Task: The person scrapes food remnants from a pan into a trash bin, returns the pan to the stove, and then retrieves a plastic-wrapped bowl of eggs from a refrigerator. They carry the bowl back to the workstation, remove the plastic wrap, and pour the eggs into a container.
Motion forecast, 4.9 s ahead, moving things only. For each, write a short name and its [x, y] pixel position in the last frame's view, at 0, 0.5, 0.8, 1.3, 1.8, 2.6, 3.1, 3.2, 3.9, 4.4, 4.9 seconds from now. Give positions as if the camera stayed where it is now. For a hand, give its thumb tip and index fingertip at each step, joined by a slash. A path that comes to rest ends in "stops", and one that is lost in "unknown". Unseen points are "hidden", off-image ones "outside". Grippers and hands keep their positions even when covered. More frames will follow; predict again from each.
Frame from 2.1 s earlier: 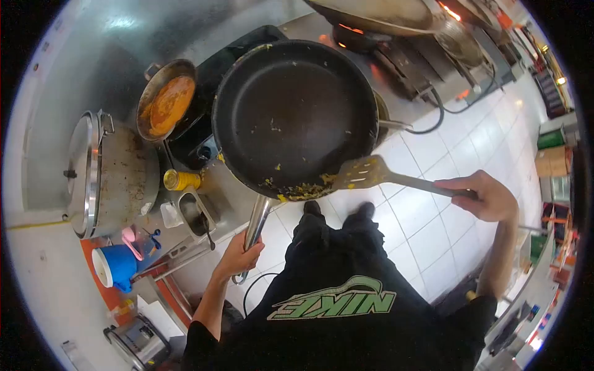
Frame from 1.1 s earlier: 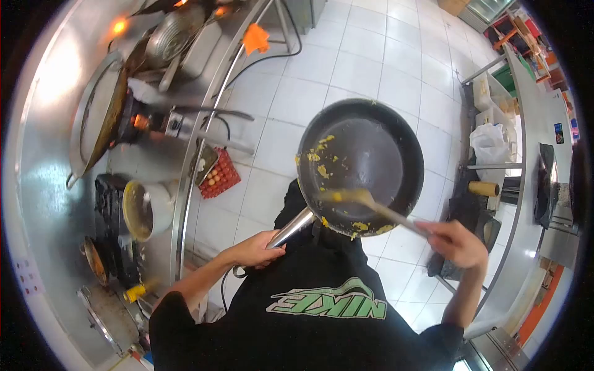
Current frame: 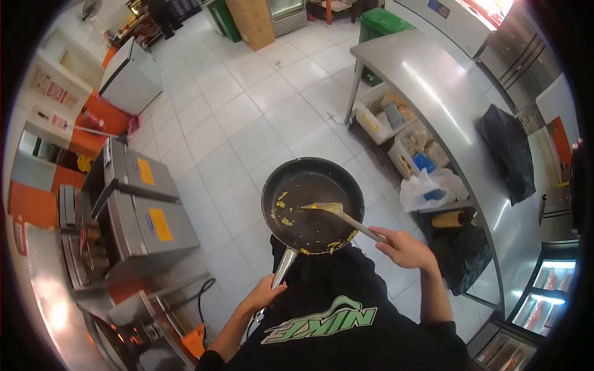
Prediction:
black frying pan with steel handle: [312, 206] [288, 60] [309, 29] [338, 6] outside outside [387, 1] stops
gray slotted spatula: [343, 216] [319, 63] [341, 36] [354, 13] [361, 2] [377, 0] [394, 0] outside outside [397, 5] [397, 8]
left hand: [287, 285]/[282, 286] [261, 102]/[257, 103] [281, 48]/[278, 48] [309, 7]/[307, 8] outside outside outside outside outside outside outside
right hand: [382, 244]/[375, 228] [336, 76]/[335, 79] [350, 44]/[350, 47] [362, 13]/[362, 17] outside/[366, 3] outside outside outside outside [398, 5]/[398, 7] [395, 7]/[396, 10]

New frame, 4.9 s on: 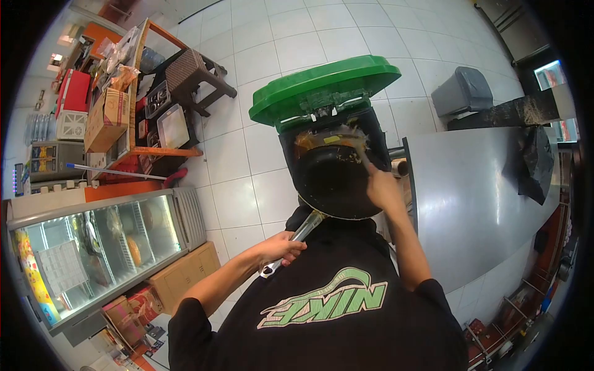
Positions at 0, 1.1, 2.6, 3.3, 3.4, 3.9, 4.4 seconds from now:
gray slotted spatula: [364, 158] [355, 153] [376, 170] [361, 207] [348, 188] [355, 177] [357, 159]
right hand: [376, 182]/[374, 174] [367, 171]/[362, 174] [397, 195]/[392, 181] [399, 214]/[390, 204] [376, 202]/[369, 193] [380, 195]/[375, 188] [384, 186]/[375, 177]

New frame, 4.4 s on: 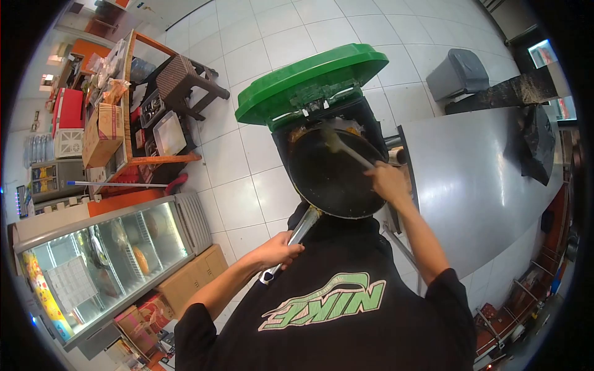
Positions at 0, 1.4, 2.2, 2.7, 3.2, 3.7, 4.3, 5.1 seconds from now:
black frying pan with steel handle: [338, 173] [324, 173] [338, 182] [335, 172] [346, 171] [360, 174] [333, 149] [325, 150]
gray slotted spatula: [351, 152] [384, 151] [374, 173] [388, 189] [353, 174] [349, 172] [362, 165] [366, 168]
left hand: [304, 248]/[299, 247] [300, 251]/[294, 253] [303, 254]/[299, 255] [291, 252]/[287, 248] [305, 247]/[300, 245] [315, 244]/[311, 242] [311, 212]/[304, 213] [314, 192]/[311, 195]
right hand: [380, 177]/[370, 169] [407, 172]/[401, 164] [391, 184]/[385, 172] [424, 194]/[411, 187] [395, 187]/[381, 175] [399, 172]/[382, 169] [409, 178]/[401, 169] [387, 193]/[387, 184]

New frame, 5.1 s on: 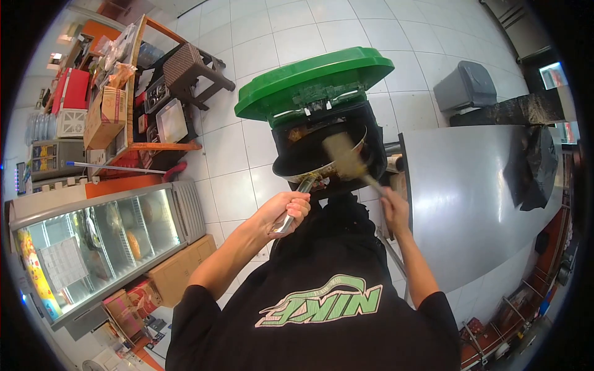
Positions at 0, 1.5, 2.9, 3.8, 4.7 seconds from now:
black frying pan with steel handle: [320, 153] [342, 161] [336, 173] [329, 186] [353, 316]
gray slotted spatula: [362, 173] [359, 194] [339, 144] [377, 200] [434, 309]
left hand: [306, 194]/[303, 196] [324, 211]/[324, 213] [317, 255]/[314, 253] [312, 264]/[309, 263] [278, 336]/[281, 331]
right hand: [381, 200]/[381, 192] [405, 209]/[403, 196] [363, 162]/[369, 156] [396, 203]/[389, 194] [411, 318]/[420, 311]

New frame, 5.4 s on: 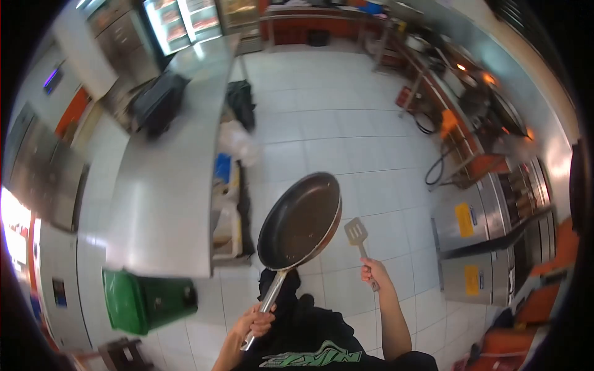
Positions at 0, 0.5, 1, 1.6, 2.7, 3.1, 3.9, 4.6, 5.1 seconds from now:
black frying pan with steel handle: [300, 222] [385, 104] [401, 50] [396, 13] [426, 19] [433, 26] [430, 25] [435, 35] [439, 46]
gray slotted spatula: [362, 250] [396, 177] [409, 137] [404, 54] hidden hidden hidden hidden hidden
left hand: [277, 308]/[281, 303] [343, 160]/[345, 162] [364, 71]/[366, 77] [372, 28]/[372, 29] [415, 29]/[415, 30] [422, 34]/[422, 36] [409, 34]/[412, 32] [371, 34]/[372, 34] [342, 43]/[342, 42]
right hand: [370, 253]/[368, 256] [395, 273]/[395, 275] [404, 140]/[405, 144] [401, 56]/[404, 59] [407, 53]/[409, 55] [395, 47]/[397, 49] [411, 26]/[414, 27] [427, 28]/[426, 28] [421, 36]/[425, 37]

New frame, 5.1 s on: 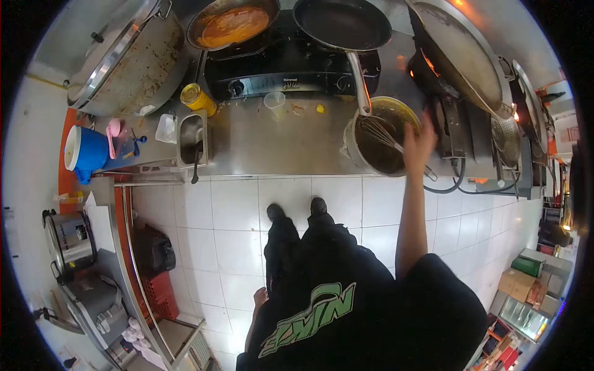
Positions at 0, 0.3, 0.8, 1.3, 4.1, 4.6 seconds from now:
metal whisk: [394, 143] [394, 144] [406, 135] [406, 135] hidden hidden
left hand: [270, 292]/[266, 292] [234, 249]/[236, 247] [234, 252]/[236, 250] [265, 223]/[266, 222] [513, 277]/[512, 276] [521, 283]/[520, 283]
right hand: [408, 124]/[423, 119] [400, 174]/[400, 172] [431, 168]/[430, 169] [333, 323]/[339, 323] [521, 312]/[520, 314] [532, 305]/[532, 307]

